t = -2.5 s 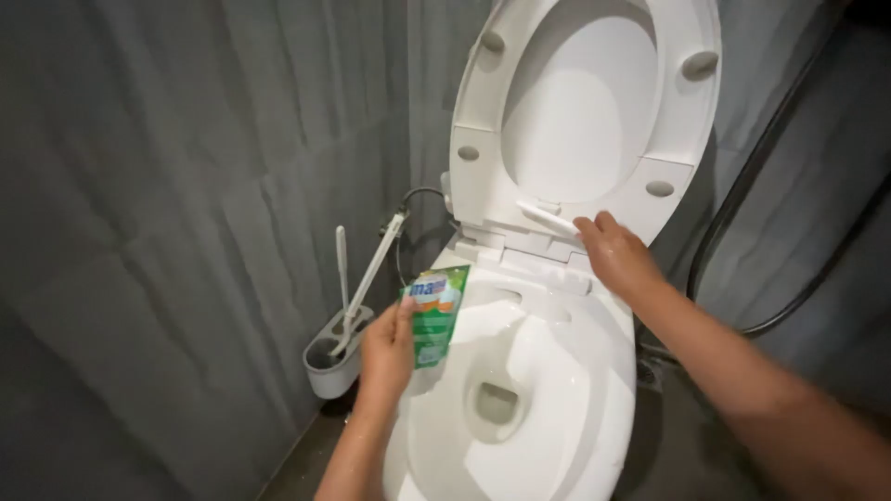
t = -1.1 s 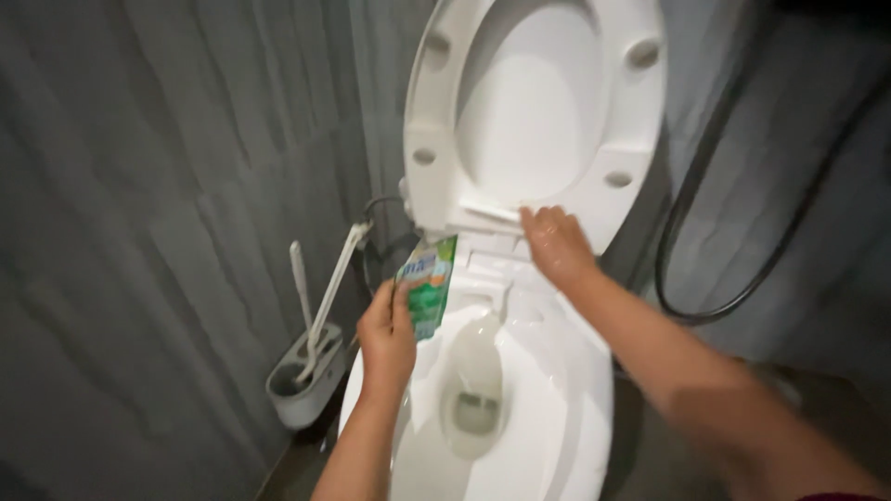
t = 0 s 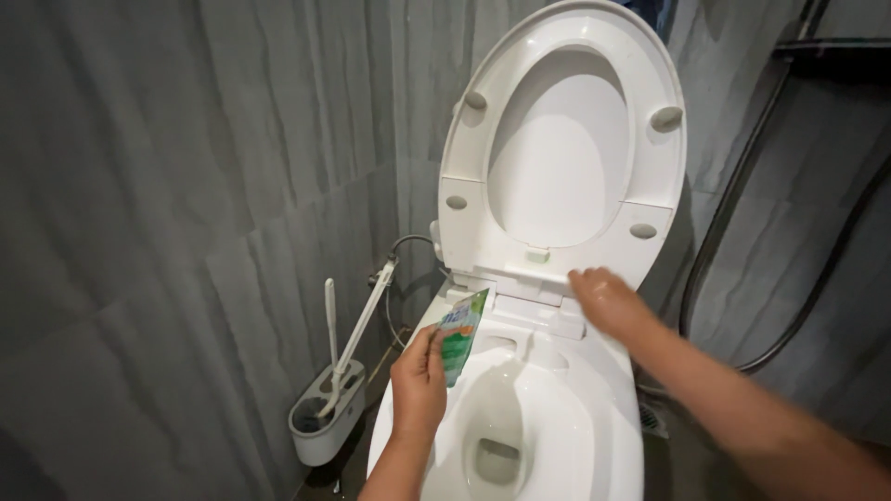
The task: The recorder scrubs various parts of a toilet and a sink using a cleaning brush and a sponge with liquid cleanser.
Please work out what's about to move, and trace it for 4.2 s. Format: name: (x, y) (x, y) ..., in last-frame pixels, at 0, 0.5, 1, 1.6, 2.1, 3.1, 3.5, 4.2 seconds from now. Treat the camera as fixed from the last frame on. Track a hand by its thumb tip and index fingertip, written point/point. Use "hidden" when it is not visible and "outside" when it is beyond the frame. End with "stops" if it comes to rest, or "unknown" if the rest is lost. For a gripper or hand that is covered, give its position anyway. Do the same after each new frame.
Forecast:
green cleanser pouch: (455, 338) (457, 335) (458, 334) (457, 332) (454, 332) (414, 322) stops
small white cleaning brush: (548, 277) (555, 286) (553, 259) (507, 258) (511, 239) (456, 259) (439, 254) (444, 226)
left hand: (438, 338)/(440, 328) (439, 338)/(440, 326) (438, 335)/(438, 325) (438, 336)/(440, 323) (433, 336)/(435, 323) (399, 333)/(405, 325) stops
right hand: (584, 288)/(576, 281) (581, 296)/(577, 284) (580, 272)/(574, 259) (538, 266)/(538, 260) (529, 243)/(537, 239) (476, 252)/(473, 251) (449, 252)/(464, 243) (443, 224)/(460, 207)

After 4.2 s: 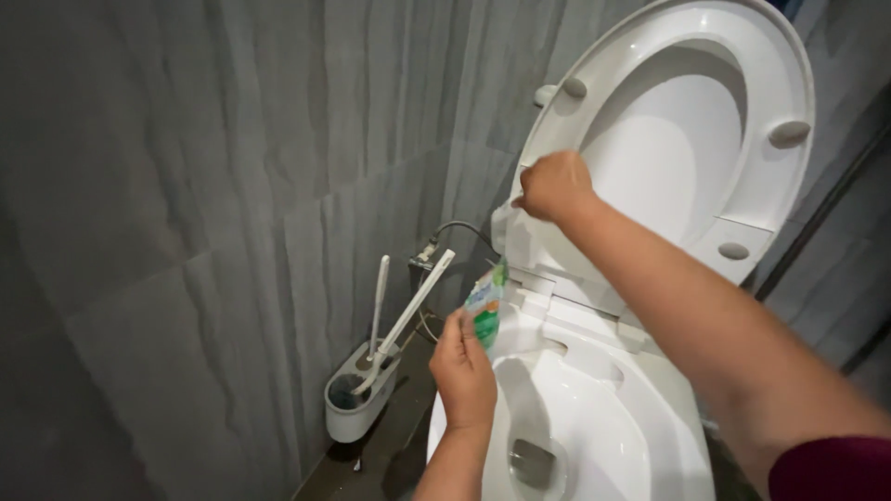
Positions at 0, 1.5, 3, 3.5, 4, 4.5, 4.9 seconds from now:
green cleanser pouch: (484, 306) (489, 312) (502, 321) (506, 323) stops
small white cleaning brush: (511, 214) (544, 245) (568, 194) (596, 238) (605, 284) (645, 301) (675, 319)
left hand: (468, 318)/(470, 309) (474, 320)/(474, 310) (483, 326)/(483, 314) (487, 326)/(489, 316) (492, 325)/(493, 316) stops
right hand: (512, 213)/(530, 198) (559, 230)/(567, 223) (567, 214)/(586, 215) (602, 249)/(618, 246) (622, 298)/(639, 292) (662, 316)/(676, 312) (693, 332)/(707, 329)

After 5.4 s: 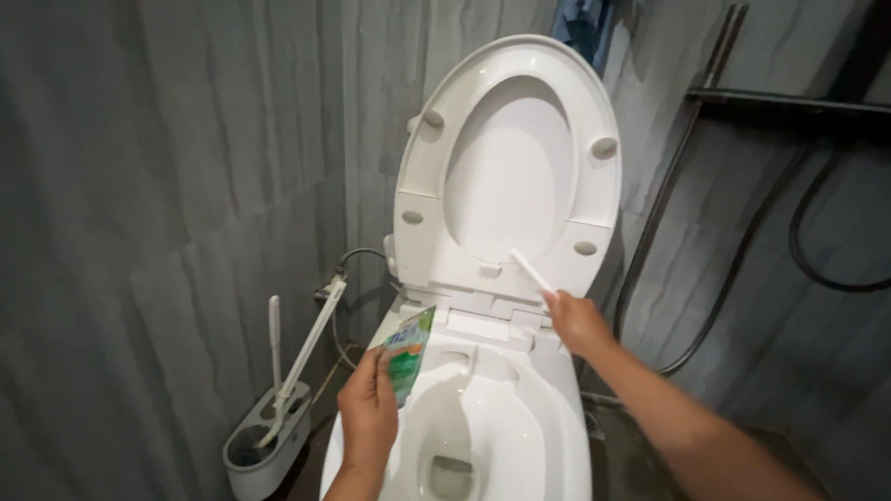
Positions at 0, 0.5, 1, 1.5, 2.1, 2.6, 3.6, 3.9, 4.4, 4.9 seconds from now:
green cleanser pouch: (405, 354) (412, 360) (426, 355) (426, 362) (418, 352) (413, 346) (414, 355) (415, 357) (418, 355) (426, 365)
small white cleaning brush: (537, 278) (569, 276) (537, 269) (500, 266) (486, 262) (501, 251) (565, 260) (568, 254) (593, 197) (592, 230)
left hand: (386, 356)/(390, 348) (392, 363)/(396, 354) (403, 358)/(405, 350) (406, 362)/(409, 356) (400, 356)/(403, 345) (394, 348)/(397, 342) (395, 355)/(396, 347) (395, 356)/(396, 347) (400, 354)/(403, 349) (406, 363)/(408, 356)
right hand: (547, 295)/(554, 306) (578, 291)/(587, 289) (557, 280)/(554, 273) (521, 277)/(522, 271) (507, 273)/(507, 263) (524, 272)/(524, 258) (598, 269)/(592, 260) (608, 265)/(591, 251) (603, 217)/(615, 216) (608, 251)/(616, 246)

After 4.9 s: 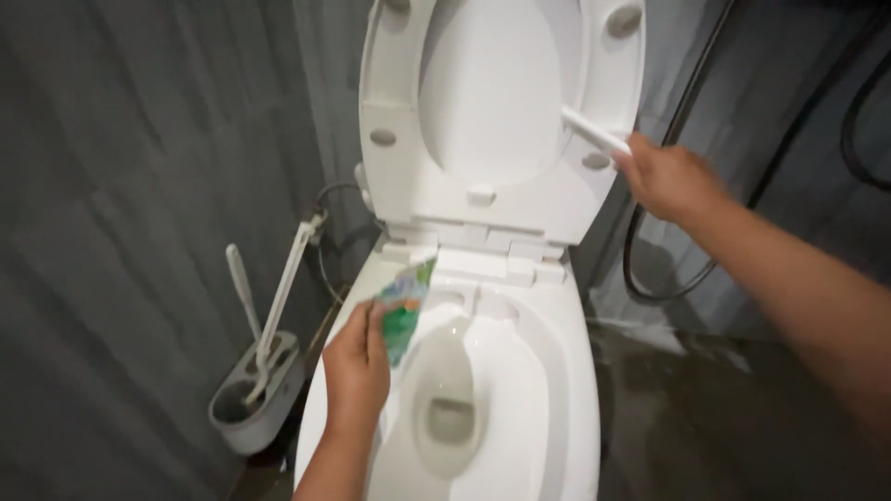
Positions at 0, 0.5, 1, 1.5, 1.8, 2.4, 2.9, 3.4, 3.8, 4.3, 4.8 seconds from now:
green cleanser pouch: (402, 309) (387, 293) (393, 302) (395, 303) stops
small white cleaning brush: (601, 135) (601, 166) (642, 150) (625, 155) (590, 220) (596, 241) (544, 254) (550, 241) (545, 237) (576, 259) (568, 256)
right hand: (620, 161)/(631, 155) (629, 179)/(637, 178) (653, 172)/(669, 176) (647, 176)/(659, 172) (618, 236)/(621, 223) (620, 252)/(622, 238) (562, 263)/(574, 264) (568, 256)/(577, 258) (563, 252)/(576, 256) (588, 273)/(600, 277) (575, 265)/(580, 267)

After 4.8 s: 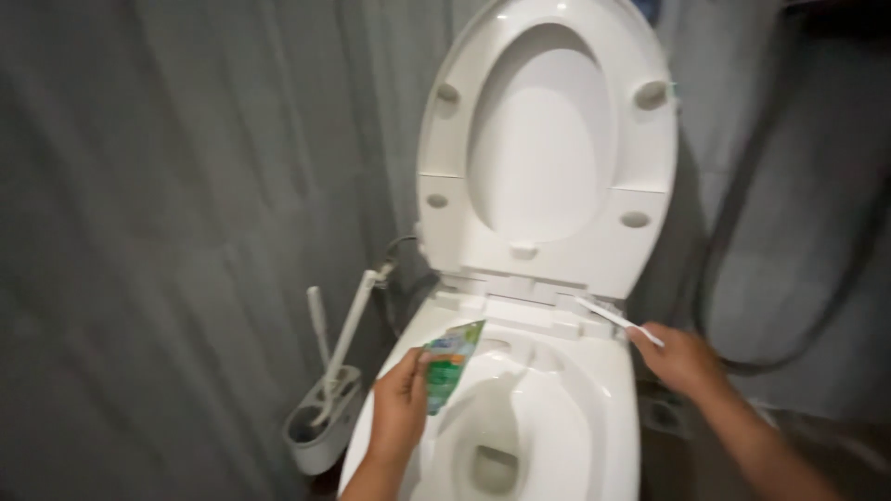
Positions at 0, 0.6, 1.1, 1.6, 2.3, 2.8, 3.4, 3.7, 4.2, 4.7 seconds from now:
small white cleaning brush: (621, 321) (651, 313) (577, 352) (587, 330) (583, 349) (559, 340) (531, 366) (582, 332) (570, 328) (570, 333)
left hand: (426, 358)/(430, 355) (412, 365)/(417, 366) (414, 366)/(420, 363) (419, 368)/(422, 373) (430, 371)/(434, 369) (430, 368)/(432, 372) (428, 371)/(429, 371) (427, 370)/(431, 366) (431, 371)/(435, 368) (427, 371)/(435, 373)
right hand: (627, 331)/(635, 333) (664, 323)/(668, 318) (576, 334)/(573, 334) (573, 332)/(566, 332) (564, 348)/(559, 349) (539, 331)/(533, 337) (534, 349)/(528, 358) (600, 346)/(588, 331) (599, 346)/(581, 327) (593, 346)/(585, 331)

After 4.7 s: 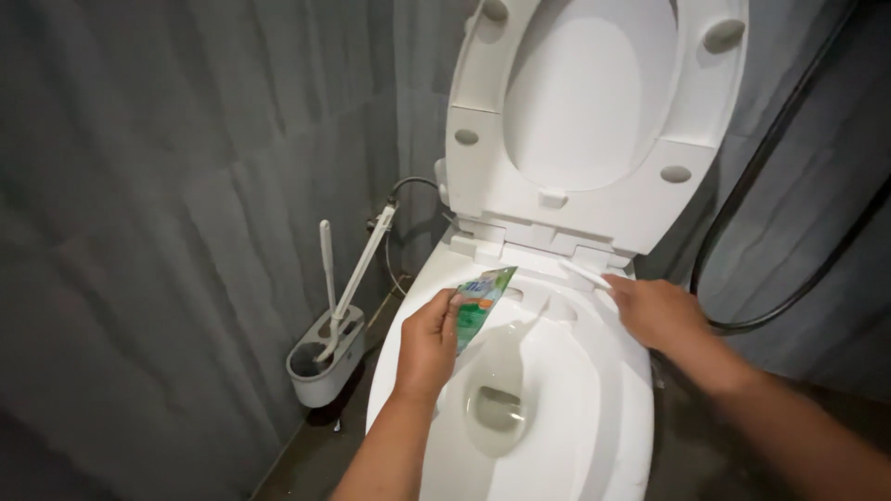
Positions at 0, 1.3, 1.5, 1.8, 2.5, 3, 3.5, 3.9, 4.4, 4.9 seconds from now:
green cleanser pouch: (476, 305) (470, 302) (453, 294) (448, 292) (435, 286) (456, 292) (453, 285) (442, 283) (433, 288) (438, 245)
small white cleaning brush: (592, 277) (589, 284) (568, 268) (536, 277) (577, 275) (543, 245) (538, 237) (524, 243) (539, 239) (532, 251)
left hand: (459, 298)/(465, 302) (452, 295)/(459, 296) (436, 289)/(439, 284) (429, 291)/(431, 284) (416, 285)/(429, 281) (434, 292)/(445, 288) (432, 288)/(437, 282) (413, 292)/(420, 274) (410, 290)/(407, 280) (420, 245)/(424, 241)
right hand: (616, 291)/(606, 277) (626, 297)/(605, 279) (606, 287)/(582, 261) (553, 294)/(545, 275) (600, 290)/(604, 282) (578, 248)/(575, 243) (570, 250)/(558, 233) (560, 257)/(548, 247) (575, 262)/(567, 254) (558, 270)/(557, 261)

